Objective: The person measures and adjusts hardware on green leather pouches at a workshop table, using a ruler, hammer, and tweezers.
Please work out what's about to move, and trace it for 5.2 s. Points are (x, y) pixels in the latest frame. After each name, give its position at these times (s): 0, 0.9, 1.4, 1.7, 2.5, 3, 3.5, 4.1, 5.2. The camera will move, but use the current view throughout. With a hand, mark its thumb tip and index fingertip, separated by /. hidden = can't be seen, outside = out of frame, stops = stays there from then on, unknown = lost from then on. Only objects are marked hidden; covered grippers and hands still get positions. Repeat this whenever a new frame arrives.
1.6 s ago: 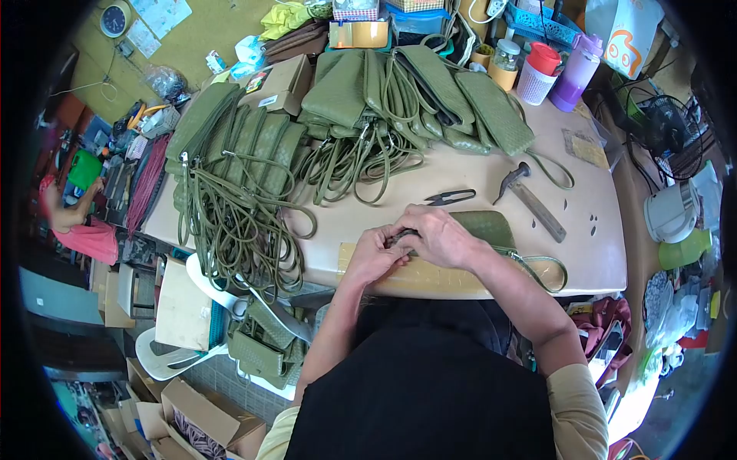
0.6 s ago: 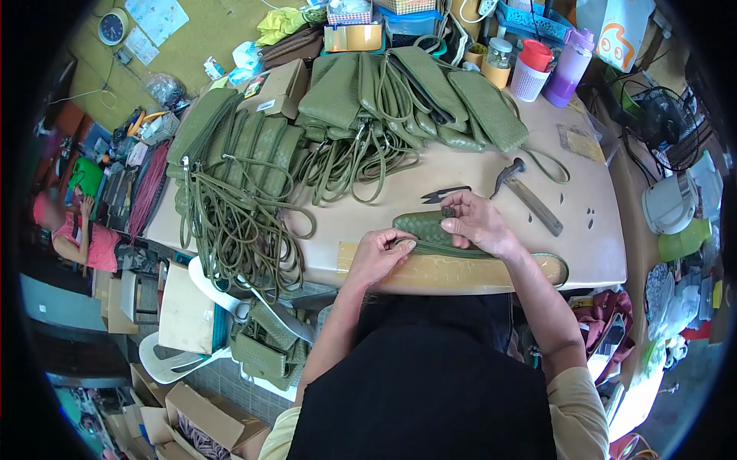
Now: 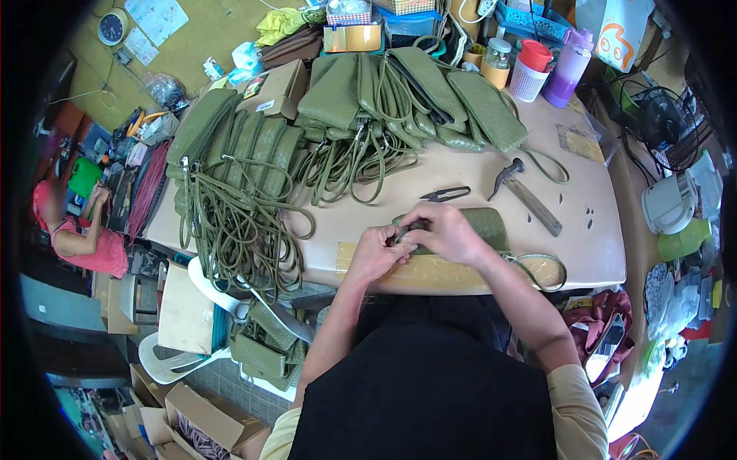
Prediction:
green woven leather pouch with wrist strap: (458, 230) (448, 232) (459, 235) (454, 229) (457, 216) (479, 243) (474, 232) (480, 232) (472, 232)
small grey wax-like lump: hidden hidden (512, 236) hidden hidden (539, 254) hidden hidden hidden
left hand: (414, 248)/(412, 238) (411, 242)/(412, 238) (444, 259)/(440, 250) (438, 247)/(433, 246) (502, 246)/(517, 244) (399, 287)/(414, 273) (432, 261)/(430, 238) (431, 250)/(429, 237) (439, 249)/(437, 243)
right hand: (409, 238)/(408, 227) (450, 245)/(454, 235) (500, 242)/(505, 234) (474, 250)/(476, 238) (575, 243)/(574, 241) (530, 259)/(531, 251) (459, 254)/(461, 246) (441, 243)/(438, 235) (463, 252)/(463, 244)

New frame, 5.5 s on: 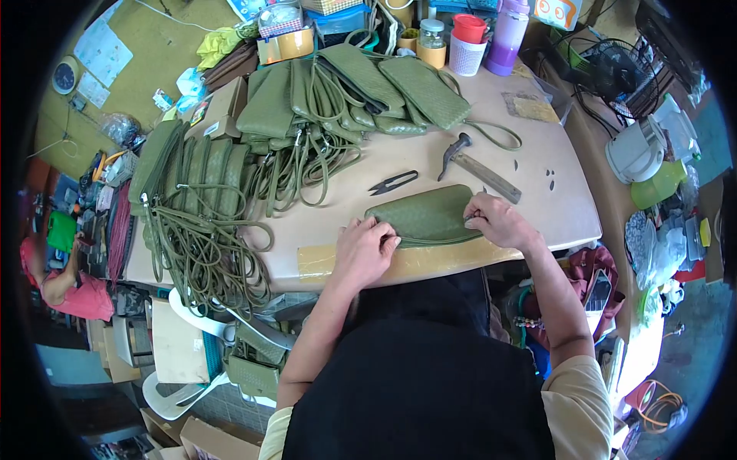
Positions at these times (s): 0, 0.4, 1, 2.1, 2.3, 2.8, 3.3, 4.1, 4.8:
green woven leather pouch with wrist strap: (423, 217) (419, 215) (419, 217) (421, 228) (420, 227) (395, 228) (399, 235) (397, 238) (397, 195)
left hand: (398, 240)/(391, 238) (403, 235)/(399, 235) (402, 237)/(396, 237) (403, 267)/(400, 250) (397, 260)/(395, 249) (356, 226)/(362, 216) (357, 236)/(365, 230) (375, 233)/(363, 219) (422, 288)/(417, 265)
right hand: (467, 224)/(468, 216) (423, 237)/(424, 227) (472, 233)/(469, 223) (442, 160)/(433, 153) (406, 146)/(418, 149) (431, 213)/(417, 185) (451, 224)/(436, 214) (422, 227)/(432, 210) (413, 237)/(423, 206)

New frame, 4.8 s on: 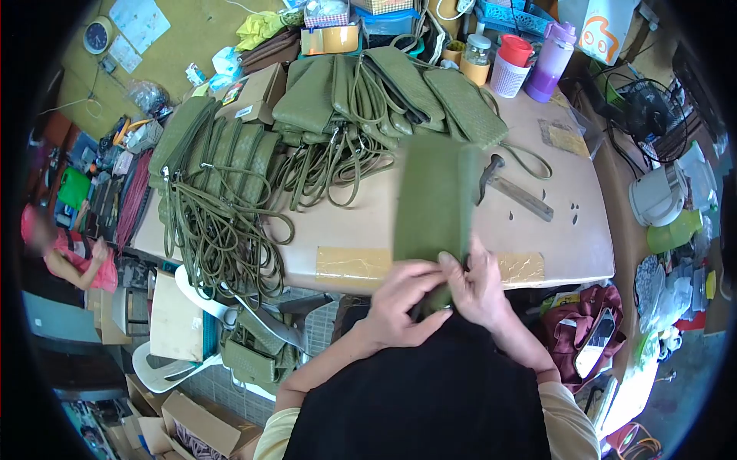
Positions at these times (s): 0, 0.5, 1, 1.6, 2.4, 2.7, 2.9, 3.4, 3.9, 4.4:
green woven leather pouch with wrist strap: (434, 213) (425, 264) (425, 275) (429, 287) (428, 283) (425, 267) (429, 270) (432, 271) (429, 272) (413, 277)
left hand: (443, 307)/(442, 284) (395, 266)/(392, 256) (395, 269)/(394, 257) (389, 282)/(394, 267) (387, 289)/(390, 275) (390, 266)/(392, 260) (398, 264)/(396, 260) (390, 255)/(387, 263) (395, 261)/(392, 262) (395, 268)/(394, 262)
right hand: (445, 257)/(458, 227) (470, 260)/(468, 250) (455, 265)/(470, 252) (458, 272)/(474, 262) (466, 273)/(481, 256) (460, 264)/(479, 250) (468, 264)/(480, 253) (474, 269)/(480, 262) (474, 269)/(482, 258) (410, 260)/(416, 259)

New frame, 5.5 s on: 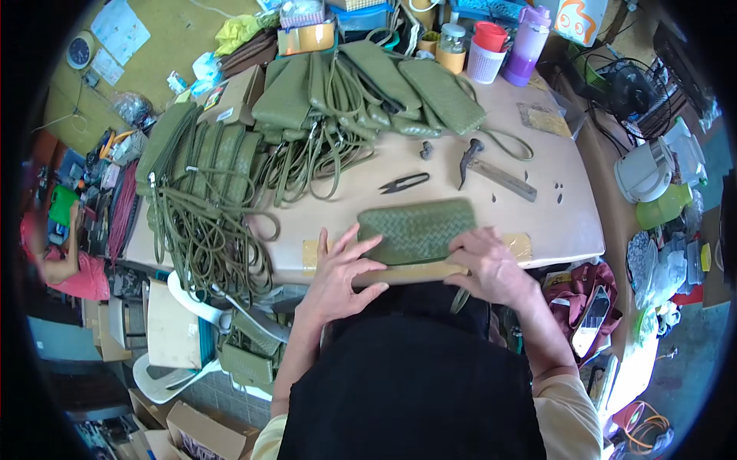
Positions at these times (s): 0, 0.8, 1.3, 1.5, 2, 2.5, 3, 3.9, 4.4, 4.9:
green woven leather pouch with wrist strap: (417, 231) (417, 238) (417, 244) (415, 246) (405, 262) (405, 241) (419, 251) stops
wooden-handled hammer: (494, 175) (494, 175) (494, 175) (494, 175) (494, 175) (494, 175) (494, 175) (426, 172) (426, 175) (424, 182)
left hand: (377, 277)/(383, 267) (407, 282)/(393, 242) (408, 276)/(408, 240) (377, 246)/(365, 231) (392, 245)/(388, 247) (400, 169)/(391, 153) (409, 234)/(408, 207) (405, 236)/(402, 217) stops
right hand: (458, 278)/(452, 260) (435, 252)/(449, 228) (492, 184)/(500, 169) (448, 236)/(453, 213) (413, 259)/(417, 248) (419, 161)/(428, 190) (497, 186)/(509, 169) (432, 185)/(433, 172) (424, 179)/(425, 171) (423, 186)/(424, 173)

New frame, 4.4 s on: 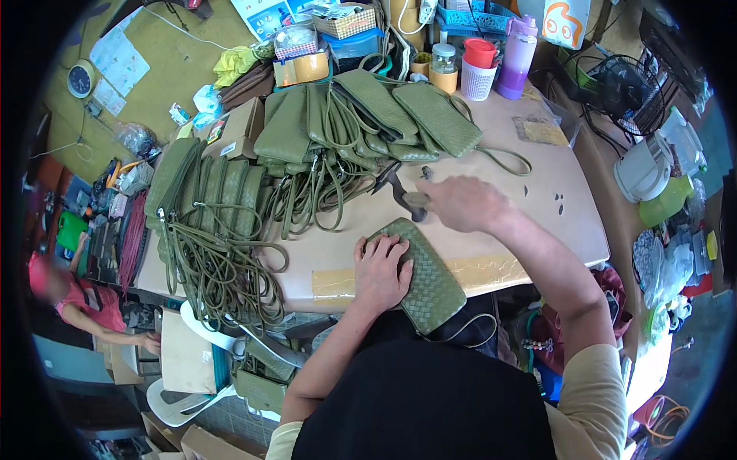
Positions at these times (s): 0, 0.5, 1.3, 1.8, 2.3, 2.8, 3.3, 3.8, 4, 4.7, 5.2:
green woven leather pouch with wrist strap: (419, 276) (419, 277) (418, 250) (410, 226) (427, 247) (427, 250) (425, 247) (426, 244) (426, 243) (412, 239) (260, 248)
wooden-handled hammer: (426, 201) (424, 208) (451, 178) (485, 255) (482, 216) (427, 188) (444, 176) (508, 231) (500, 276) (491, 198) (491, 198)
left hand: (409, 264)/(406, 243) (409, 264)/(405, 244) (394, 225)/(397, 214) (447, 262)/(422, 221) (446, 283)/(436, 247) (425, 268)/(412, 235) (425, 261)/(412, 231) (424, 255)/(410, 227) (428, 259)/(414, 228) (382, 275)/(375, 252) (244, 290)/(231, 268)
right hand: (424, 206)/(425, 198) (423, 212)/(424, 200) (473, 221)/(471, 194) (496, 274)/(497, 247) (495, 256)/(499, 223) (445, 202)/(433, 183) (460, 198)/(458, 177) (516, 267)/(517, 243) (516, 287)/(514, 262) (435, 289)/(428, 254) (388, 307)/(375, 285)

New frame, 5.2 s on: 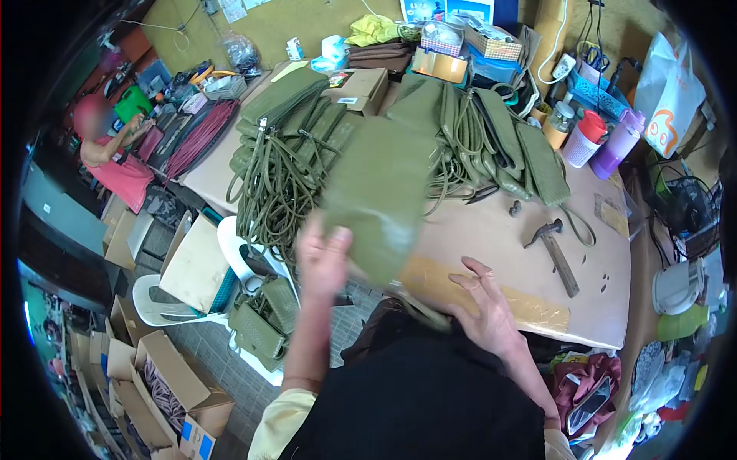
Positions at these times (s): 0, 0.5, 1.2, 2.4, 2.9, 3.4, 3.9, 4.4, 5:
green woven leather pouch with wrist strap: (378, 198) (263, 87) (283, 95) stops
green woven leather pouch with wrist strap: (542, 163) (542, 163) (542, 163) (439, 227) (460, 284) (465, 280) (485, 277) (502, 258) (515, 259)
black thread snips: (483, 194) (483, 194) (483, 194) (483, 194) (490, 201) (536, 307) (547, 298) (529, 298) (552, 276)
left hand: (341, 228)/(336, 202) (241, 102)/(229, 89) (463, 113)/(465, 110) (413, 207)/(398, 188) (452, 247)/(452, 223) (433, 250)/(433, 239) (482, 272)/(483, 259) (525, 275)/(521, 270) (512, 253)/(509, 257)
right hand: (459, 302)/(460, 278) (491, 299)/(490, 288) (507, 230)/(508, 213) (492, 206)/(490, 200) (491, 213)/(500, 203) (516, 308)/(522, 296) (524, 286)/(536, 305) (519, 283)/(530, 288) (541, 280)/(556, 261)

